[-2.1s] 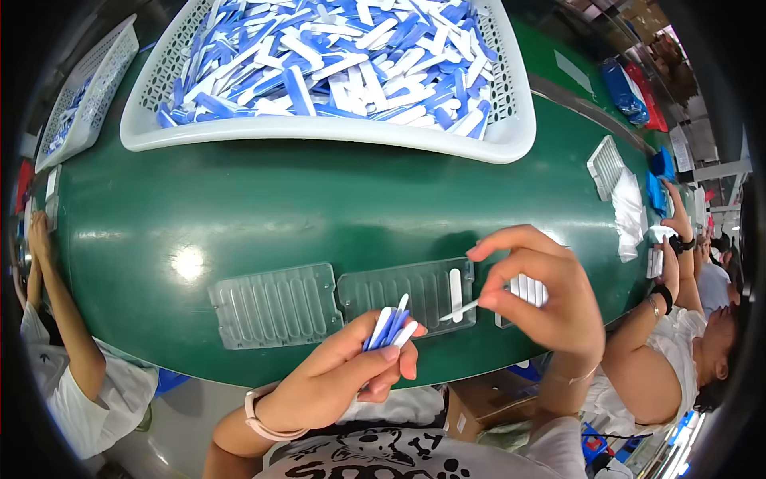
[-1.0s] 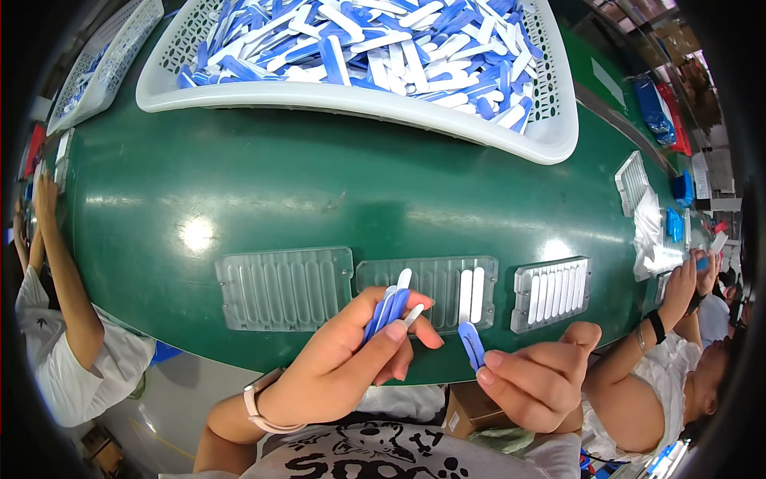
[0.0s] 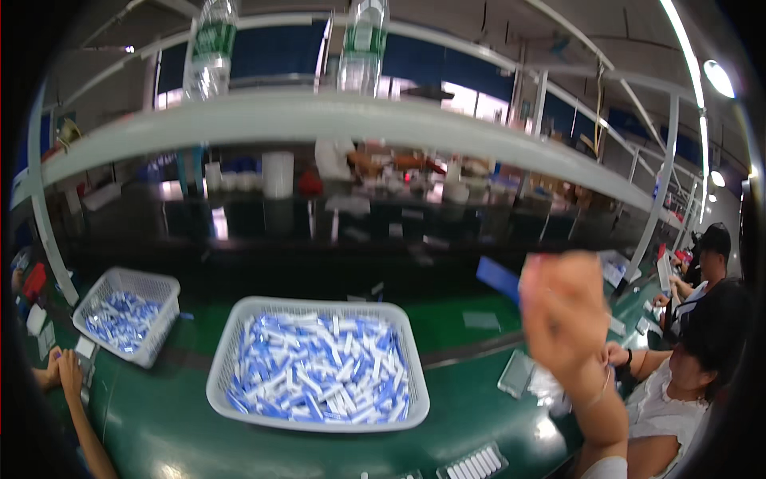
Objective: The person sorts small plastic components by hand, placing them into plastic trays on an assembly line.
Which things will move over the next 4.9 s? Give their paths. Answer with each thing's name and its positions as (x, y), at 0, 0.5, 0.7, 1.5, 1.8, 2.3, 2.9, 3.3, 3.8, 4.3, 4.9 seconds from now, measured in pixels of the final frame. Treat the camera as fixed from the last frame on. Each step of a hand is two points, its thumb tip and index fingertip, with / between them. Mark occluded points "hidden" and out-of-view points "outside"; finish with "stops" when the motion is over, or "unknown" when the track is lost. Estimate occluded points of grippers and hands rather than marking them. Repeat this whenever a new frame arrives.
bunch of blue and white plastic sticks: outside (320, 477) (355, 469) outside outside outside outside outside outside outside outside
blue and white plastic stick: hidden hidden hidden outside outside (406, 477) stops
blue and white plastic stick: hidden hidden hidden hidden hidden hidden hidden hidden outside (398, 476) outside
left hand: outside (335, 474)/(342, 473) outside/(375, 471) outside outside outside outside outside outside outside outside
right hand: (523, 295)/(524, 283) (500, 232)/(499, 209) (417, 451)/(410, 440) outside outside (418, 477)/(411, 463) outside (405, 477)/(407, 469) (409, 475)/(408, 462) outside outside

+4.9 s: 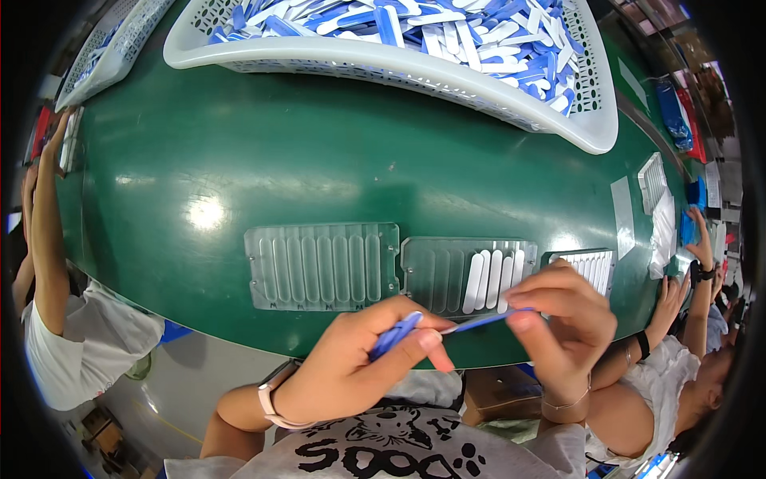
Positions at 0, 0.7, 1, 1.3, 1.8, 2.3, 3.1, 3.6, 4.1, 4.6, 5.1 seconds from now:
bunch of blue and white plastic sticks: (394, 335) (346, 326) (345, 329) (341, 326) (336, 320) (317, 318) (361, 323) (372, 328) (373, 323) (310, 309) (165, 259)
blue and white plastic stick: (481, 321) (448, 291) (448, 286) (448, 286) (448, 286) (448, 286) (448, 286) (448, 286) (448, 286) hidden hidden
blue and white plastic stick: hidden (391, 277) (391, 277) (391, 277) (391, 277) (391, 277) (438, 278) (435, 281) (435, 281) (435, 281) hidden
blue and white plastic stick: hidden hidden hidden hidden hidden hidden hidden (432, 358) (425, 314) (419, 271) (423, 275)
left hand: (437, 344)/(435, 336) (386, 320)/(388, 320) (385, 325)/(386, 331) (379, 321)/(383, 328) (369, 317)/(371, 323) (345, 319)/(348, 330) (387, 333)/(381, 325) (390, 351)/(404, 336) (394, 340)/(407, 329) (327, 329)/(345, 299) (171, 255)/(184, 237)
right hand: (493, 325)/(502, 308) (453, 338)/(461, 310) (466, 328)/(472, 291) (461, 339)/(467, 297) (496, 330)/(509, 283) (423, 284)/(430, 247) (452, 330)/(454, 312) (449, 381)/(454, 367) (476, 310)/(481, 303) (432, 271)/(454, 224) (423, 339)/(429, 252)

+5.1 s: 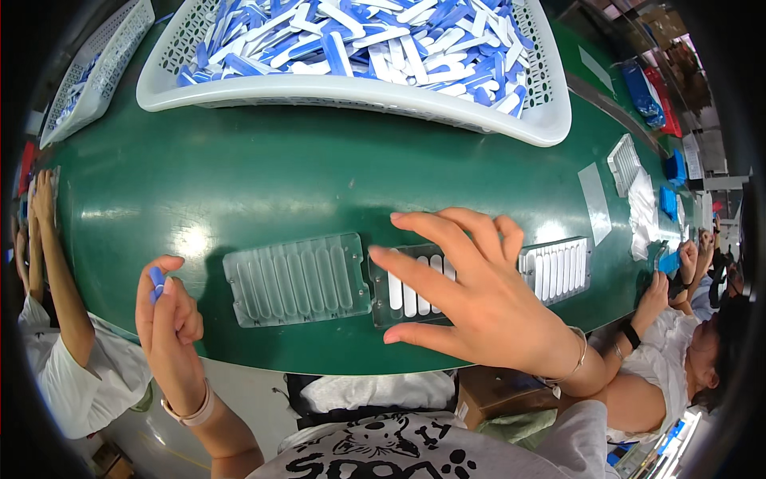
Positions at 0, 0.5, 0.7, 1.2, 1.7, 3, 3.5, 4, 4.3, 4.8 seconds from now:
bunch of blue and white plastic sticks: (157, 284) (220, 284) (339, 289) (358, 300) (409, 310) (423, 320) (401, 306) (415, 313) (425, 326) (416, 330)
clear slotted plastic tray: (437, 283) (462, 281) (532, 275) (554, 267) stops
clear slotted plastic tray: (297, 280) (318, 289) (417, 318) (430, 302) (432, 258) stops
blue and white plastic stick: (395, 281) (414, 277) (496, 275) hidden hidden hidden hidden hidden hidden hidden
blue and white plastic stick: hidden hidden hidden hidden (458, 311) (471, 242) stops
blue and white plastic stick: hidden hidden hidden hidden hidden (448, 326) (485, 244) (483, 254) stops
blue and white plastic stick: hidden hidden hidden hidden hidden hidden hidden hidden (451, 318) (460, 337)
left hand: (162, 280)/(173, 262) (233, 282)/(244, 260) (353, 290)/(353, 263) (354, 302)/(385, 296) (428, 315)/(436, 312) (433, 330)/(431, 308) (409, 319)/(419, 291) (414, 326)/(430, 305) (427, 343)/(437, 322) (421, 335)/(436, 335)
right hand: (403, 343)/(398, 259) (430, 332)/(419, 267) (503, 323)/(510, 260) (443, 347)/(441, 285) (469, 309)/(471, 303) (466, 329)/(465, 306) (506, 268)/(515, 264) (484, 285)/(488, 264) (462, 317)/(467, 302) (472, 334)/(469, 306)

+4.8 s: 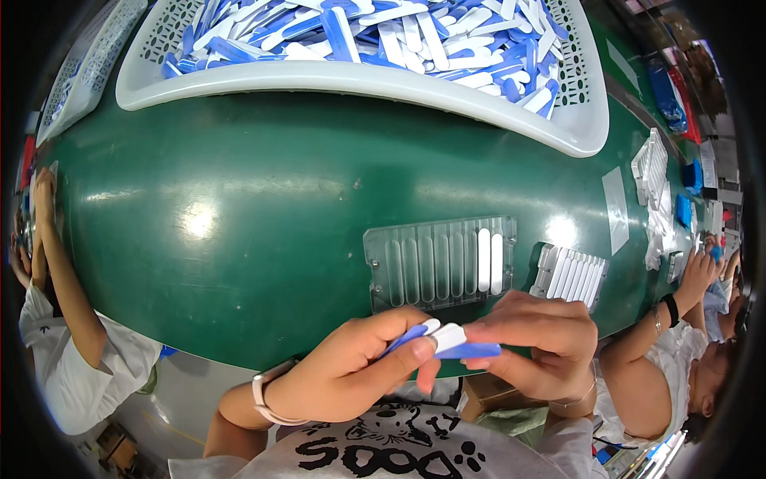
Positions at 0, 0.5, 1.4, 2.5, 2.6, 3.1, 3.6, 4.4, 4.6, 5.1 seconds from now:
bunch of blue and white plastic sticks: (421, 339) (406, 338) (371, 316) (439, 320) (439, 322) (436, 332) (432, 344) (386, 332) (384, 327) (400, 363)
blue and white plastic stick: (468, 351) (476, 254) (476, 258) (447, 242) (451, 244) (450, 248) stops
blue and white plastic stick: hidden hidden (472, 294) (480, 254) (499, 250) (474, 239) (473, 246) (473, 246) (473, 246) hidden
blue and white plastic stick: hidden hidden hidden hidden hidden hidden hidden (435, 321) (440, 343) (487, 234)
left hand: (427, 346)/(442, 344) (417, 346)/(417, 334) (354, 291)/(387, 330) (412, 332)/(449, 275) (403, 331)/(445, 273) (420, 337)/(441, 278) (424, 342)/(456, 304) (422, 330)/(432, 304) (430, 321)/(440, 321) (416, 324)/(435, 277)
right hand: (481, 349)/(480, 321) (495, 253)/(515, 203) (499, 308)/(502, 298) (504, 256)/(505, 246) (516, 250)/(518, 242) (486, 236)/(500, 181) (501, 245)/(506, 205) (467, 320)/(460, 307) (460, 362)/(456, 360) (496, 264)/(505, 262)

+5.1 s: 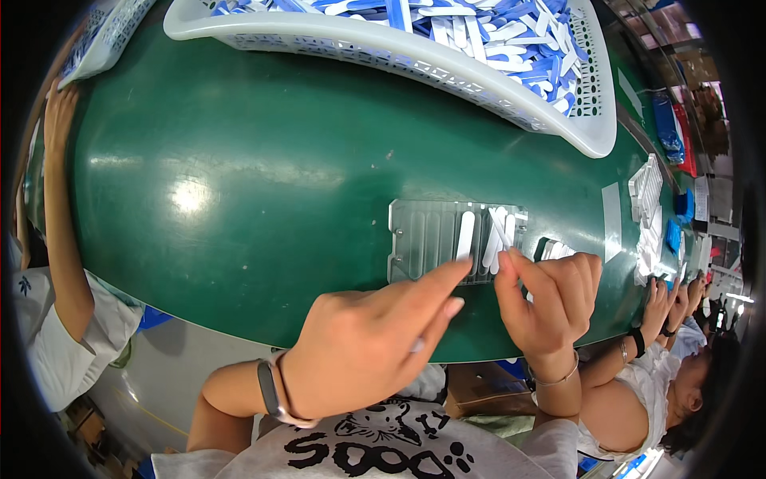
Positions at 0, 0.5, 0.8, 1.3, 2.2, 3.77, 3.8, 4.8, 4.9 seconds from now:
bunch of blue and white plastic sticks: (416, 345) (421, 331) (424, 323) (428, 310) (366, 288) (362, 290) (361, 287) hidden hidden
blue and white plastic stick: (500, 230) (498, 236) (495, 232) (487, 243) hidden hidden hidden hidden hidden
blue and white plastic stick: hidden hidden hidden (442, 306) (458, 290) (443, 247) (443, 247) hidden hidden
left hand: (434, 307)/(458, 261) (408, 300)/(463, 241) (426, 299)/(460, 249) (436, 329)/(459, 257) (370, 300)/(389, 242) (377, 301)/(391, 268) (376, 296)/(389, 261) (390, 298)/(405, 267) (397, 296)/(410, 269)
right hand: (507, 258)/(518, 255) (468, 294)/(486, 263) (475, 294)/(498, 247) (491, 306)/(504, 260) (483, 281)/(488, 266) (453, 287)/(456, 285) (453, 286)/(456, 282) (432, 237)/(445, 177) (438, 242)/(457, 181)

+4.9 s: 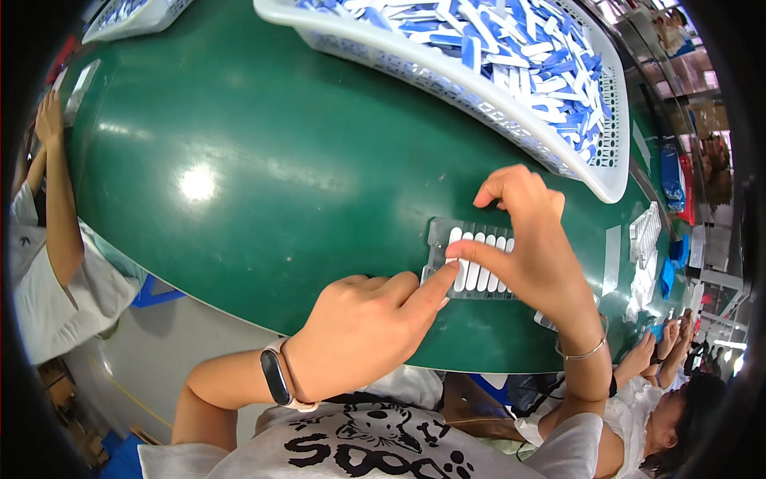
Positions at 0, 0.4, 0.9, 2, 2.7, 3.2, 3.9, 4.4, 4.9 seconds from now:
bunch of blue and white plastic sticks: hidden hidden (442, 313) (354, 263) hidden hidden hidden hidden hidden
clear slotted plastic tray: (481, 260) (513, 305) (521, 301) (598, 322) stops
clear slotted plastic tray: hidden (671, 238) (671, 238) (632, 243) (428, 261) stops
clear slotted plastic tray: hidden (672, 239) (672, 239) (629, 246) (557, 282) (514, 286) (501, 286) stops
blue and white plastic stick: hidden hidden hidden hidden hidden (305, 160) (308, 161) (454, 19) hidden
left hand: (419, 303)/(434, 279) (403, 271)/(408, 286) (453, 319)/(471, 292) (361, 239)/(387, 247) (208, 98)/(222, 150) (440, 87)/(442, 5) (294, 171)/(304, 140) outside (433, 70)/(471, 18)
right hand: (461, 258)/(486, 205) (471, 339)/(505, 271) (474, 338)/(508, 294) (630, 264)/(631, 222) (496, 322)/(512, 238) (458, 318)/(482, 257) (457, 328)/(484, 263) stops

